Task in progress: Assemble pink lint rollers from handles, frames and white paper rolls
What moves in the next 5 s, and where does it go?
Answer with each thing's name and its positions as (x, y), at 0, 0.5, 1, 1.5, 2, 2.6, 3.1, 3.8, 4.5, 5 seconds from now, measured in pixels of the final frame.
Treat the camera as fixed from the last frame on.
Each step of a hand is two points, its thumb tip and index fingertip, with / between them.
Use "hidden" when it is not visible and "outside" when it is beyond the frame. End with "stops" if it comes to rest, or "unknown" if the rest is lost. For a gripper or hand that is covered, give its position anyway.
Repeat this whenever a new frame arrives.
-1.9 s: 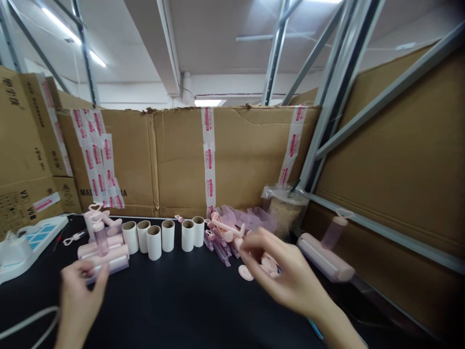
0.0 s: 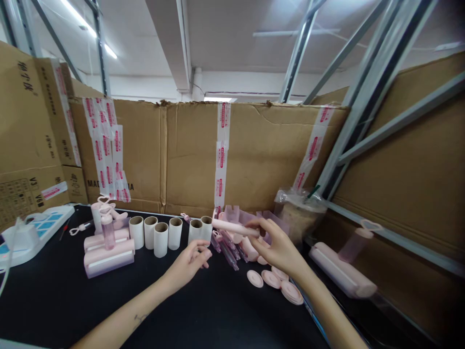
pink roller frame: (235, 228) (257, 217) (272, 215) (220, 255) (219, 257) (220, 262) (217, 268) (216, 269) (207, 291) (207, 289)
translucent purple handle: hidden (232, 253) (233, 265) (194, 255) (199, 260) (201, 268) (199, 280) (200, 270) (188, 281) (189, 277)
left hand: (205, 252)/(210, 247) (234, 260)/(243, 261) (230, 265)/(234, 253) (193, 264)/(193, 252) (198, 266)/(205, 254) (206, 270)/(206, 281) (205, 273)/(206, 284) (203, 279)/(205, 270) (196, 293)/(197, 279) (166, 234)/(162, 232)
right hand: (251, 234)/(246, 229) (271, 227)/(267, 219) (274, 224)/(269, 231) (220, 257)/(215, 243) (217, 263)/(216, 248) (217, 273)/(212, 255) (214, 284)/(213, 269) (211, 273)/(211, 261) (257, 274)/(257, 276) (256, 269)/(251, 268)

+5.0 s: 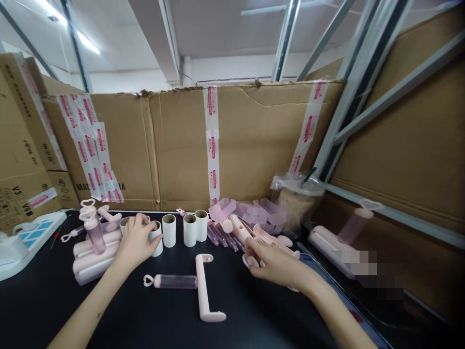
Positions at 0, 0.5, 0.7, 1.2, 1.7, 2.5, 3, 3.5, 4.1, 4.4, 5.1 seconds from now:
pink roller frame: (203, 288) (203, 288) (203, 288) (203, 288) (203, 288) (203, 288) (203, 288) (203, 288) (203, 288) (203, 288) (207, 251)
translucent purple handle: (175, 282) (175, 282) (175, 282) (175, 282) (175, 282) (175, 282) (175, 282) (175, 282) (175, 282) (175, 282) (187, 280)
white paper roll: (155, 239) (177, 247) (195, 273) (196, 276) (186, 268) (192, 244) (194, 244) (197, 246) (194, 248) (201, 253) (227, 227)
round pink end cap: (251, 262) (225, 252) (206, 262) (202, 270) (181, 248) (172, 244) hidden hidden hidden hidden hidden
round pink end cap: (266, 267) (266, 267) (266, 267) (266, 267) (254, 258) (234, 244) (217, 240) (218, 243) (215, 243) (224, 252) hidden
left hand: (158, 233)/(154, 231) (183, 251)/(170, 230) (203, 286)/(191, 245) (207, 294)/(200, 252) (187, 261)/(186, 241) (176, 237)/(180, 235) (181, 242)/(182, 243) (181, 242)/(182, 242) (182, 244)/(180, 248) (188, 253)/(186, 232) (201, 274)/(201, 261)
right hand: (253, 260)/(248, 259) (228, 256)/(237, 253) (212, 275)/(213, 263) (211, 282)/(205, 276) (233, 251)/(225, 243) (235, 250)/(232, 235) (221, 248)/(218, 226) (220, 252)/(216, 234) (216, 254)/(211, 235) (219, 251)/(214, 237) (245, 225)/(238, 220)

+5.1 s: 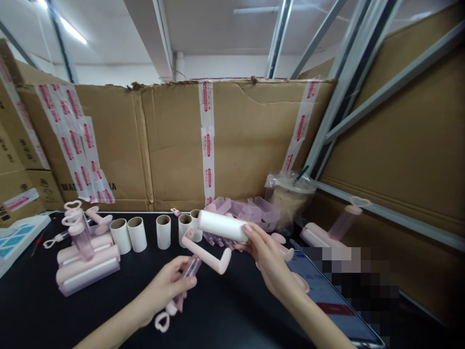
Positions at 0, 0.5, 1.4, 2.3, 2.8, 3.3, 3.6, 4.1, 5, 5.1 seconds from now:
pink roller frame: (206, 256) (202, 264) (206, 264) (190, 289) (191, 292) (189, 291) (189, 285) (197, 255) (199, 269) (196, 267)
translucent purple handle: (183, 284) (192, 300) (204, 307) (178, 320) (180, 323) (175, 323) (176, 320) (175, 287) (178, 272) (177, 270)
white paper roll: (224, 227) (207, 244) (206, 246) (190, 267) (191, 271) (190, 270) (189, 266) (202, 242) (211, 260) (208, 258)
translucent purple roller cover: (217, 207) (217, 207) (217, 207) (217, 207) (217, 207) (217, 207) (217, 207) (217, 207) (211, 200) (215, 191)
left hand: (198, 277)/(197, 263) (204, 297)/(195, 276) (177, 251)/(187, 258) (184, 253)/(182, 258) (185, 255)/(181, 258) (184, 257)/(180, 256) (186, 260)/(180, 255) (192, 265)/(188, 263) (190, 279)/(187, 267) (190, 278)/(186, 266)
right hand: (242, 225)/(234, 219) (227, 235)/(226, 245) (226, 241)/(221, 244) (209, 261)/(209, 273) (208, 266)/(215, 277) (209, 265)/(222, 280) (211, 262)/(201, 255) (217, 246)/(216, 247) (217, 207)/(201, 199) (219, 199)/(208, 185)

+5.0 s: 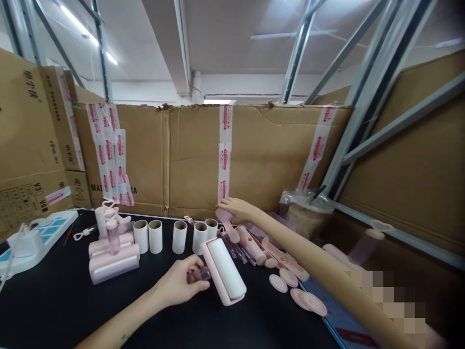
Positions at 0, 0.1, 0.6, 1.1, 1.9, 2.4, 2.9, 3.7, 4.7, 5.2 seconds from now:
pink roller frame: (215, 275) (213, 273) (213, 268) (211, 262) (211, 272) (225, 252) (216, 255) (114, 277) (108, 260) (108, 260)
translucent purple handle: (196, 275) (196, 273) (196, 269) (193, 265) (195, 266) (222, 221) (216, 224) (118, 252) (108, 238) (108, 238)
white paper roll: (227, 269) (225, 266) (225, 263) (221, 261) (225, 276) (226, 268) (217, 269) (114, 291) (109, 271) (109, 271)
translucent purple roller cover: (227, 211) (231, 203) (256, 243) (238, 254) (226, 274) (226, 273) (217, 277) (116, 297) (109, 277) (109, 277)
left hand: (207, 284)/(203, 273) (206, 283)/(203, 271) (204, 278)/(203, 268) (201, 270)/(201, 260) (201, 273)/(204, 261) (192, 254)/(183, 224) (202, 273)/(199, 251) (90, 298)/(92, 276) (93, 276)/(82, 245) unknown
right hand: (232, 219)/(217, 210) (235, 212)/(224, 196) (267, 246)/(264, 238) (243, 263)/(236, 247) (226, 292)/(222, 265) (244, 270)/(227, 248) (231, 278)/(224, 253) (224, 302)/(216, 271) (220, 306)/(215, 303) (234, 257)/(227, 258)

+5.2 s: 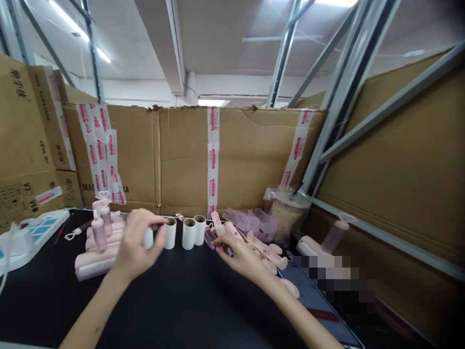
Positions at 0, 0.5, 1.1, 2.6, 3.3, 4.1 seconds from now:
translucent purple handle: (210, 240) (210, 240) (206, 254) (193, 249) (197, 257) (197, 260)
pink roller frame: (218, 224) (218, 224) (218, 224) (219, 246) (218, 251) (216, 257)
right hand: (218, 249)/(213, 249) (213, 246)/(212, 245) (220, 239)/(219, 242) (225, 255)/(218, 239) (220, 264)/(215, 249) (217, 270)/(209, 253)

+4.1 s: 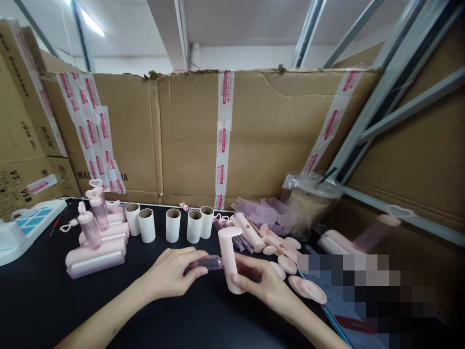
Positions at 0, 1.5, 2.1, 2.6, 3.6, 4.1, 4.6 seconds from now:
translucent purple handle: (206, 263) (183, 289) stops
pink roller frame: (230, 261) (213, 300) stops
white paper roll: (173, 225) (173, 225) (175, 226) (201, 264) (200, 262) (193, 240) (194, 240)
round pink end cap: (278, 272) (278, 272) (277, 271) (245, 252) (190, 233) (170, 223) (173, 223)
round pink end cap: hidden (302, 289) (302, 289) (302, 289) (302, 289) (299, 286) (282, 273)
left hand: (203, 268)/(210, 258) (190, 250)/(184, 240) (174, 228)/(171, 214) (204, 263)/(199, 234) (196, 249)/(192, 231) (178, 227)/(174, 219) (178, 225)/(177, 225)
right hand: (230, 276)/(219, 252) (286, 249)/(287, 255) (278, 275)/(269, 264) (249, 254)/(242, 245) (279, 253)/(278, 255) (304, 283)/(306, 272) (275, 275)/(260, 260)

